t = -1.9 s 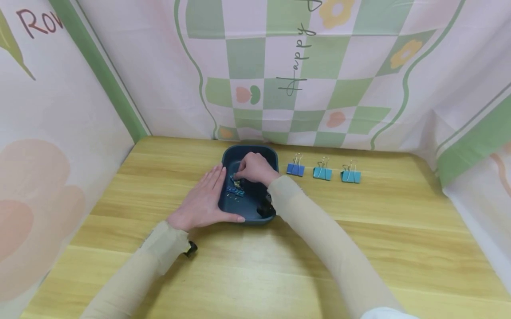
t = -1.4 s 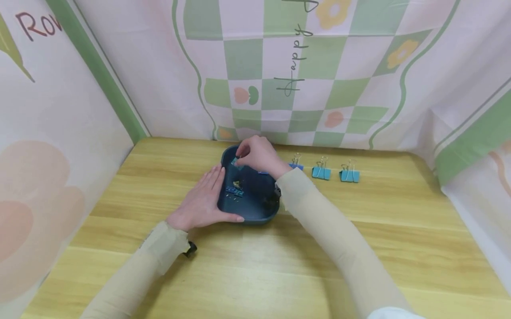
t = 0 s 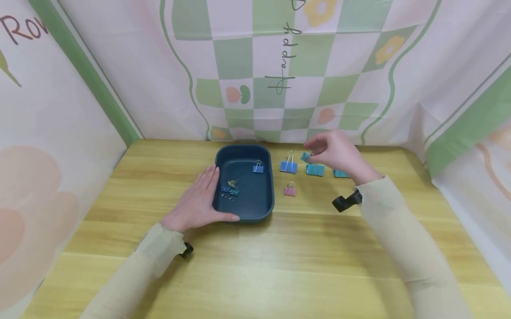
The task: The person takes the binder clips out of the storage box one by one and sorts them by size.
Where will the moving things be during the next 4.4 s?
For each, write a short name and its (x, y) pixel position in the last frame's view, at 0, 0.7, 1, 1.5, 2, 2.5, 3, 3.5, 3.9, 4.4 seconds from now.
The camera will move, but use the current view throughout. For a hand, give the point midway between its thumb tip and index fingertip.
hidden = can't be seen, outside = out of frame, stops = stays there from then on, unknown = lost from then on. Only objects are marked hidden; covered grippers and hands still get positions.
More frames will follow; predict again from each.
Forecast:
medium teal binder clip: (307, 157) (317, 189) stops
medium blue binder clip: (258, 168) (258, 168) (258, 168) (258, 168) (258, 168) (258, 168) (258, 168) (255, 168) (253, 175) (248, 187)
right hand: (317, 154) (326, 185) (325, 188) (326, 173) (299, 160) (273, 164) (265, 162) (265, 165) (263, 172) (256, 183)

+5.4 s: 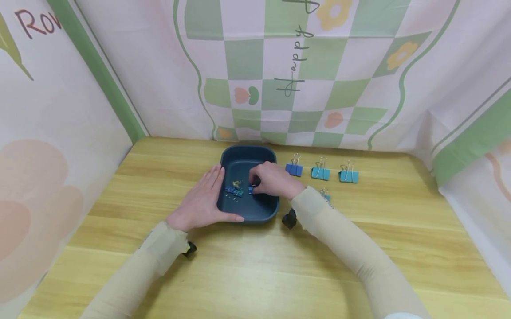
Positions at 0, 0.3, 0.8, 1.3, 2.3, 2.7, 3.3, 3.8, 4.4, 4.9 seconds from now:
medium blue binder clip: (252, 190) (253, 185) (265, 166) (295, 163) (346, 175) (350, 194) (350, 198) stops
right hand: (261, 188) (261, 182) (275, 165) (306, 158) (359, 173) (360, 191) (359, 194) (363, 176) (330, 168) (286, 189)

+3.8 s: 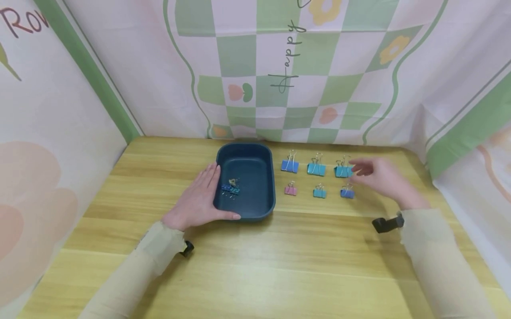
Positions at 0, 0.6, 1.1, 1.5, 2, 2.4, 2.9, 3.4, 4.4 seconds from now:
small teal binder clip: (236, 191) (236, 191) (236, 191) (236, 191) (236, 191) (234, 192) (233, 193) (231, 194) (238, 180)
right hand: (358, 171) (325, 164) (281, 185) (256, 196) (243, 194) (240, 191) (239, 190) (238, 187) (247, 178)

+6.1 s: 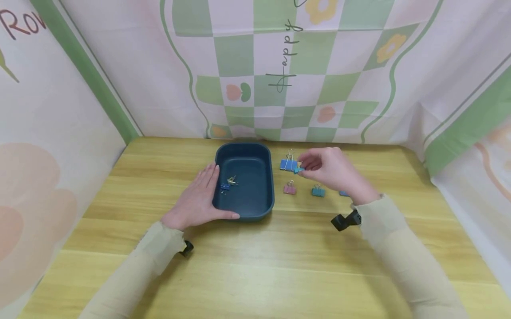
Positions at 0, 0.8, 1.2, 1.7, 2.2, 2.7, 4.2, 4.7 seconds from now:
small teal binder clip: (298, 168) (291, 207) stops
right hand: (309, 169) (301, 205) (301, 205) (300, 182) (280, 166) (250, 175) (245, 180) (246, 181)

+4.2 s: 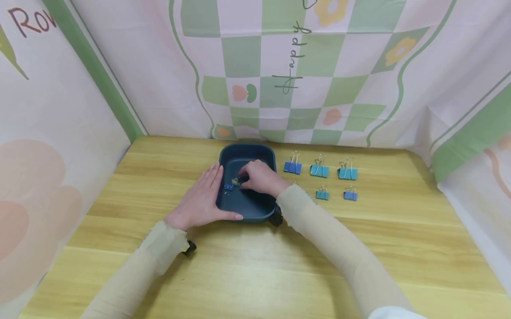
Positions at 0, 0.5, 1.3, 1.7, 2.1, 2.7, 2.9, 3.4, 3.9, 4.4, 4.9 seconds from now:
small yellow binder clip: (236, 182) (238, 183) (235, 185) (243, 174) (275, 164) (317, 165) (321, 175) (321, 207) (324, 214) stops
right hand: (249, 181) (250, 182) (247, 181) (256, 173) (286, 160) (328, 163) (333, 172) (332, 201) (332, 209) (333, 190) (304, 184)

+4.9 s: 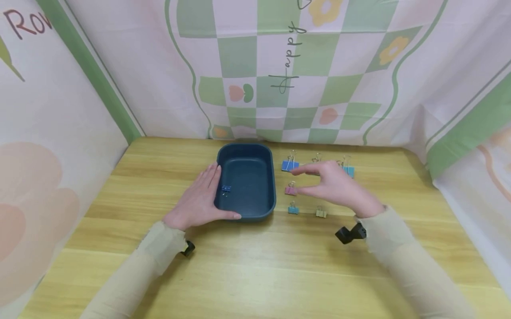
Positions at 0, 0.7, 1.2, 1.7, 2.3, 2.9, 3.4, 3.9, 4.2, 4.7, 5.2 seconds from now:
small blue binder clip: (227, 189) (227, 189) (227, 189) (225, 191) (227, 192) (227, 194) (227, 195) (228, 191) (229, 191) (238, 182) (285, 169)
right hand: (301, 183) (254, 192) (238, 190) (236, 194) (235, 188) (235, 186) (235, 197) (234, 193) (237, 193) (248, 180) (296, 170)

